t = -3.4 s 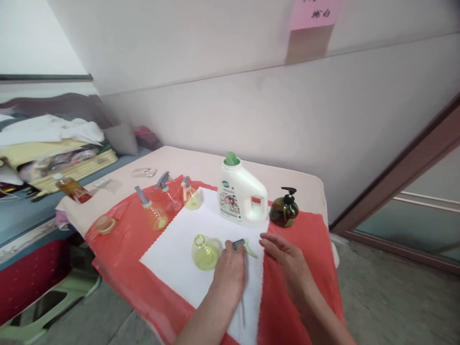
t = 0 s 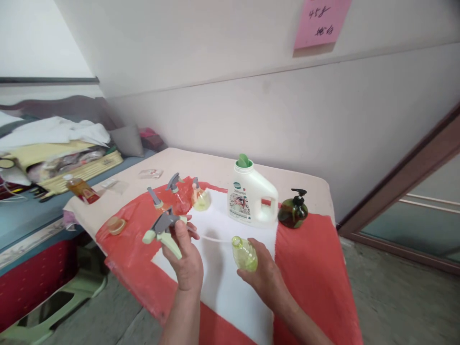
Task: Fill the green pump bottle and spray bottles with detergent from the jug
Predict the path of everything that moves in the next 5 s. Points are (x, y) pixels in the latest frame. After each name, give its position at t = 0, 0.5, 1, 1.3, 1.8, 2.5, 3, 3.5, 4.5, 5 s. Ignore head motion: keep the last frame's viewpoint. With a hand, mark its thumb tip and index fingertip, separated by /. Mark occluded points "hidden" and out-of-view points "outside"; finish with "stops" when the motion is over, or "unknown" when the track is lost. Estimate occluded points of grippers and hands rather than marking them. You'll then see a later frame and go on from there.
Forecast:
ribbed yellow spray bottle body: (245, 255) (250, 253) (269, 283) (261, 281) (250, 262) (241, 254) (245, 253) (241, 255) (327, 231) (323, 227)
grey spray head with pale green trigger: (165, 228) (227, 223) (234, 221) (228, 221) (214, 215) (201, 219) (208, 219) (212, 219) (346, 207) (342, 206)
left hand: (176, 221)/(183, 223) (236, 226)/(239, 221) (241, 228)/(243, 225) (236, 227)/(238, 228) (221, 220)/(224, 219) (213, 220)/(213, 217) (217, 221)/(217, 217) (225, 224)/(226, 221) (248, 231)/(240, 227) (250, 235)/(246, 233)
right hand: (245, 268)/(248, 240) (249, 266)/(256, 239) (274, 271)/(258, 258) (269, 255)/(258, 256) (265, 252)/(245, 254) (258, 260)/(252, 244) (258, 262)/(254, 243) (244, 278)/(252, 242) (317, 231)/(335, 219) unknown

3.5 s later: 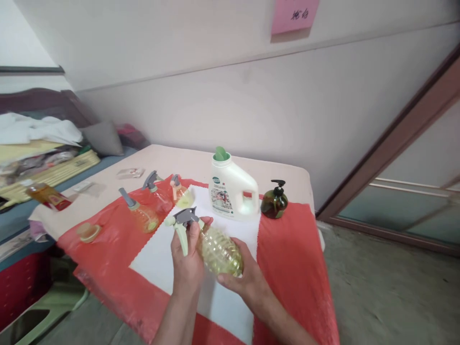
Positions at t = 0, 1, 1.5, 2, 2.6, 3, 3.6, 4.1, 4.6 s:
ribbed yellow spray bottle body: (220, 252) (303, 219) (300, 215) (298, 212) stops
grey spray head with pale green trigger: (184, 218) (318, 196) (316, 195) stops
smooth yellow spray bottle body: (183, 196) (183, 196) (183, 196) (183, 196) (183, 196) (185, 197) (225, 247) (220, 267) (221, 271)
grey spray head with peach trigger: (175, 181) (175, 181) (175, 181) (175, 181) (175, 181) (174, 182) (215, 210) (204, 218) (194, 215)
left hand: (197, 223)/(200, 220) (223, 228)/(217, 224) (226, 232)/(223, 229) (212, 226)/(212, 227) (164, 206)/(165, 203) (177, 187)/(177, 191) (197, 217)/(208, 226) (212, 224)/(219, 226) (200, 223)/(209, 224)
right hand: (219, 277)/(230, 238) (293, 221)/(310, 208) unknown

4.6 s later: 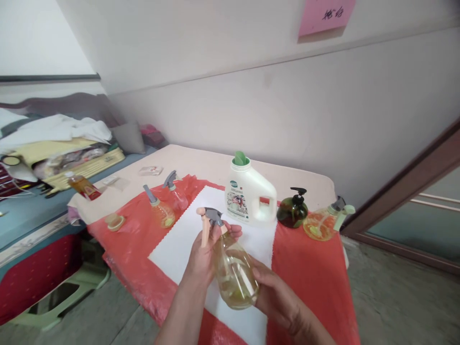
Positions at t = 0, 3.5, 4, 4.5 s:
smooth yellow spray bottle body: (236, 275) (200, 258) stops
grey spray head with peach trigger: (211, 217) (151, 220) stops
white detergent jug with green spout: (249, 192) hidden (304, 262) (302, 262)
left hand: (219, 225)/(227, 227) (153, 218)/(161, 221) stops

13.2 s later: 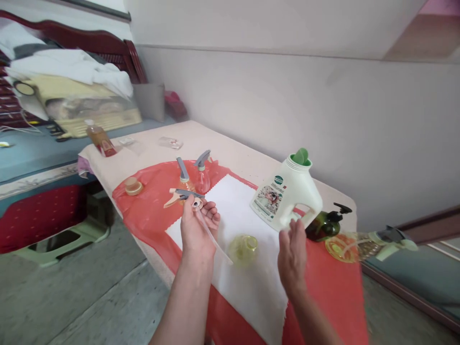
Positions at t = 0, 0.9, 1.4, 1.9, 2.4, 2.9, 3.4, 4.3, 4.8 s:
smooth yellow spray bottle body: (244, 250) (275, 261) (326, 268) (335, 279) (322, 280) (309, 273) (309, 279) (312, 283) (295, 271)
grey spray head with peach trigger: (185, 196) (244, 202) (285, 219) (298, 223) (289, 222) (282, 217) (291, 216) (284, 217) (275, 216)
left hand: (194, 194)/(204, 201) (257, 207)/(253, 207) (288, 225)/(288, 225) (292, 230)/(291, 228) (285, 228)/(279, 229) (278, 223)/(273, 226) (280, 225)/(278, 230) (277, 222)/(279, 235) (270, 218)/(270, 231)
right hand: (281, 231)/(295, 218) (264, 272)/(280, 247) (293, 276)/(307, 248) (303, 280)/(302, 250) (316, 270)/(291, 251) (311, 272)/(282, 252) (312, 275)/(277, 263) (299, 298)/(288, 265) (275, 285)/(304, 259)

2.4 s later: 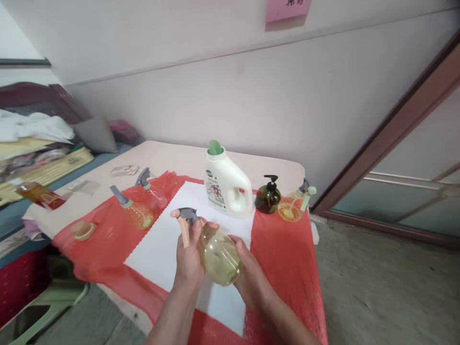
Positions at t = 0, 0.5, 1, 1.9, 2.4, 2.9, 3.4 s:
smooth yellow spray bottle body: (218, 255) (212, 253) (214, 258) (213, 262) (213, 255) (216, 261) (216, 268)
left hand: (199, 220)/(202, 222) (193, 218)/(198, 222) (196, 219)/(202, 223) (192, 217)/(199, 229) (189, 217)/(197, 226) (196, 219)/(201, 228) (199, 222)/(203, 232)
right hand: (234, 246)/(224, 237) (230, 250)/(217, 241) (232, 252)/(212, 253) (215, 278)/(219, 250) (218, 273)/(228, 240) (220, 280)/(221, 246) (235, 251)/(207, 268)

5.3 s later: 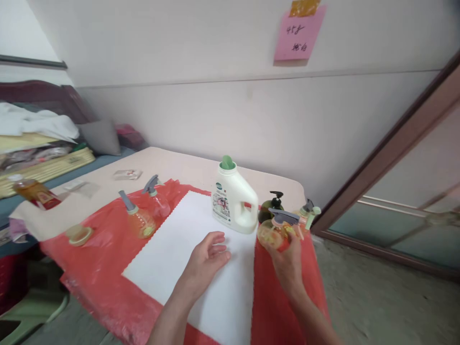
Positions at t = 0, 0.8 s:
left hand: (232, 252)/(227, 237) (147, 222)/(142, 219)
right hand: (268, 238)/(286, 229) (237, 262)/(242, 255)

